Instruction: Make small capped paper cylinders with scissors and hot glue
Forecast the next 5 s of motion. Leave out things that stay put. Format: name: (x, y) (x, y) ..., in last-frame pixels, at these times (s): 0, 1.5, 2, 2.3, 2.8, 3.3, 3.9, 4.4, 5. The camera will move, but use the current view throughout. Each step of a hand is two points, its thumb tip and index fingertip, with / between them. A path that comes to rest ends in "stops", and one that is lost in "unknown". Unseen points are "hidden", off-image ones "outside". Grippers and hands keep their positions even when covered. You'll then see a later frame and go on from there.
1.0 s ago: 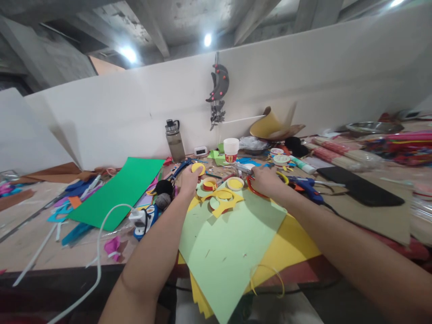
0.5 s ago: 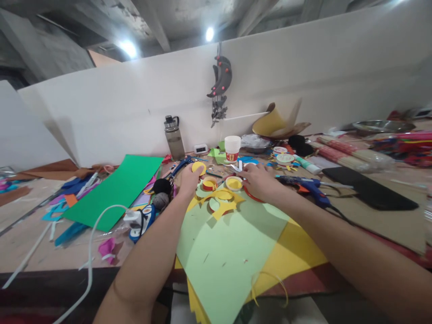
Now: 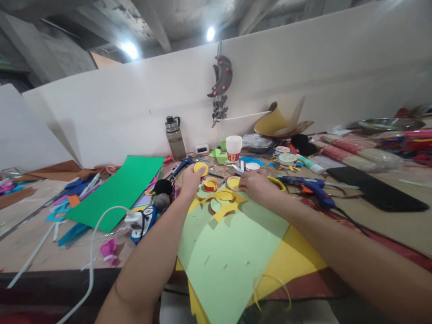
white paper ring: (234, 184) (234, 184) (234, 184) (234, 184) (234, 184) (234, 184) (234, 184) (234, 184) (232, 173)
yellow paper disc: (200, 168) (201, 167) (196, 164) (191, 162) (211, 168) (227, 176) (247, 155) (239, 172) (235, 173)
left hand: (206, 166)/(204, 168) (207, 164)/(204, 165) (201, 161)/(199, 162) (198, 160)/(195, 160) (217, 172)/(213, 169) (227, 171)/(222, 177) (227, 171)/(225, 175) (234, 190)/(233, 182) (237, 182)/(229, 159)

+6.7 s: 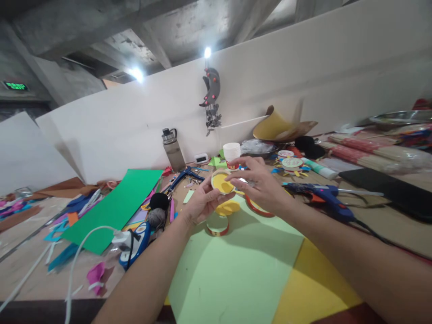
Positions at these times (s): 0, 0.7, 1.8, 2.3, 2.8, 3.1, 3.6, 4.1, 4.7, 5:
white paper ring: (221, 182) (222, 182) (219, 175) (208, 170) (203, 169) (202, 169) (203, 172) (215, 179) (218, 181) (226, 184)
yellow paper disc: hidden hidden hidden (237, 202) (236, 205) (236, 206) (234, 196) (232, 172) (219, 182) (225, 186)
left hand: (221, 189)/(222, 171) (220, 189)/(222, 170) (228, 188)/(220, 164) (215, 175)/(206, 161) (210, 173)/(202, 162) (208, 172)/(202, 163) (206, 170)/(203, 165) (208, 171)/(216, 171) (210, 173)/(223, 174) (220, 181)/(226, 170)
right hand: (231, 180)/(225, 180) (238, 169)/(227, 170) (235, 170)/(231, 172) (230, 194)/(226, 189) unknown

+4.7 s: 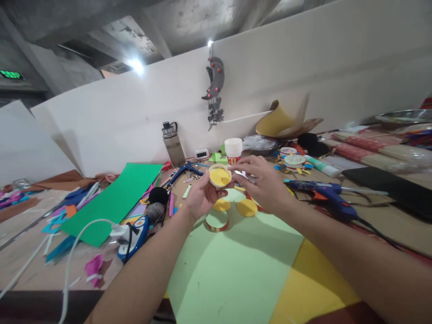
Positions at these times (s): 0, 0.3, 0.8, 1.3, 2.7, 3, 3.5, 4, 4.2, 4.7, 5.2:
white paper ring: (219, 176) (227, 180) (226, 184) (218, 181) (206, 175) (206, 175) (206, 175) (209, 177) (215, 179) (219, 177) (217, 176)
yellow paper disc: (220, 177) (226, 181) (227, 185) (218, 182) (206, 176) (206, 175) (206, 175) (209, 177) (215, 179) hidden hidden
yellow paper disc: (246, 208) (246, 208) (246, 208) (246, 208) (227, 206) (223, 203) (230, 196) (227, 178) (229, 173) (219, 179) (217, 179)
left hand: (211, 168)/(224, 169) (221, 176)/(227, 165) (231, 184)/(232, 169) (222, 180)/(222, 173) (211, 175)/(210, 169) (211, 175)/(211, 169) (211, 174)/(211, 168) (214, 176)/(214, 170) (219, 178)/(218, 172) (210, 171)/(222, 171) (207, 170)/(220, 170)
right hand: (234, 174)/(227, 170) (230, 183)/(230, 164) (233, 175)/(234, 164) (242, 190)/(238, 184) (230, 209)/(217, 196) (229, 211)/(215, 196) (233, 194)/(227, 191) (231, 183)/(229, 183) (233, 173)/(230, 170) (227, 182)/(222, 177) (226, 184)/(219, 177)

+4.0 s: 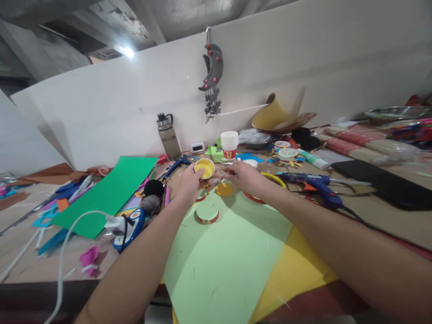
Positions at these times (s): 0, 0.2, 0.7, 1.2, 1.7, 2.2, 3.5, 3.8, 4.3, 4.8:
white paper ring: (204, 169) (210, 172) (214, 169) (212, 168) (212, 169) (213, 169) (216, 174) (215, 172) (220, 178) (212, 175)
yellow paper disc: (222, 169) (224, 163) (213, 171) (212, 170) (211, 169) (212, 169) hidden (214, 171) (218, 178) (212, 174)
left hand: (209, 169)/(209, 162) (214, 171)/(213, 164) (205, 163)/(217, 163) (202, 163)/(215, 162) (202, 163)/(215, 163) (203, 165)/(214, 163) (214, 175)/(217, 170) (215, 173)/(213, 169) (220, 170)/(223, 172) (210, 171)/(210, 170)
right hand: (225, 175)/(224, 176) (228, 165)/(225, 163) (222, 174)/(216, 170) (221, 176)/(214, 170) (222, 177)/(216, 170) (223, 178)/(215, 171) (223, 175)/(219, 168) (220, 174)/(217, 172) (223, 177)/(226, 181) (225, 166)/(225, 174)

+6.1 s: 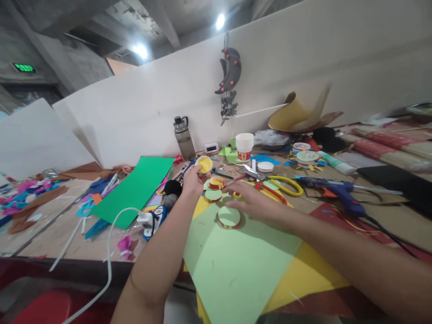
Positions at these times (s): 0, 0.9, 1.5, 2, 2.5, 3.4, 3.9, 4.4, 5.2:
red-handled scissors: (267, 189) (267, 189) (267, 189) hidden hidden (262, 183) (248, 168) (249, 184) (249, 182)
white paper ring: (204, 165) (201, 160) (229, 184) (224, 191) stops
red paper ring: (217, 184) (228, 174) (238, 164) (230, 168) (228, 172) (211, 160) (212, 159) (212, 159) (210, 164)
yellow paper disc: (205, 166) (202, 161) (229, 185) (224, 191) stops
left hand: (202, 165)/(200, 163) (201, 162)/(200, 160) (226, 181)/(229, 176) (224, 179)/(228, 182) (224, 163)/(232, 161) (204, 156)/(211, 156) (202, 156)/(211, 154) (215, 165)/(206, 151) (205, 163)/(208, 153)
right hand: (227, 206)/(221, 196) (229, 175)/(225, 176) (234, 171)/(240, 169) (231, 177)/(233, 176) (227, 182)/(225, 181) (271, 187)/(267, 170) (244, 173)/(239, 151) (242, 178)/(237, 166) (245, 176)/(242, 167)

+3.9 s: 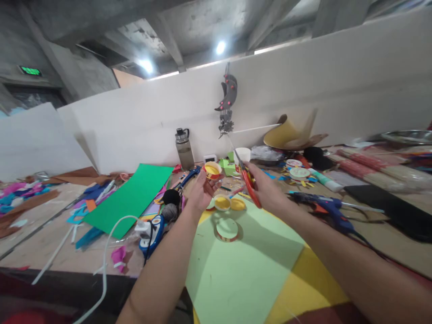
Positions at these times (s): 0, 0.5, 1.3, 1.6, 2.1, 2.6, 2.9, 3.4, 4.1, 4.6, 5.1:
red-handled scissors: (248, 181) (248, 196) (248, 194) (251, 196) (260, 218) stops
blue hot glue gun: (329, 207) (329, 207) (329, 207) (329, 207) (329, 207) (329, 207) (329, 207) (329, 207) (339, 178) (260, 165) (261, 168)
red paper ring: (213, 170) (214, 171) (211, 175) (208, 177) (217, 179) (233, 188) (233, 189) (233, 187) (222, 182) (225, 183) (227, 184)
left hand: (204, 167)/(212, 165) (216, 177)/(208, 162) (206, 174)/(209, 164) (207, 172)/(205, 169) (221, 178)/(213, 169) (239, 190)/(236, 177) (240, 191)/(238, 177) (239, 188)/(235, 178) (226, 180)/(220, 176) (230, 184)/(226, 177) (232, 186)/(227, 180)
right hand: (243, 185)/(239, 164) (241, 191)/(236, 179) (244, 188)/(241, 179) (250, 191)/(249, 185) (253, 208)/(252, 200) (238, 187)/(240, 188) (239, 188)/(240, 188) (260, 189)/(257, 189) (325, 190)/(332, 193) (251, 182)/(251, 177) (253, 184)/(254, 178)

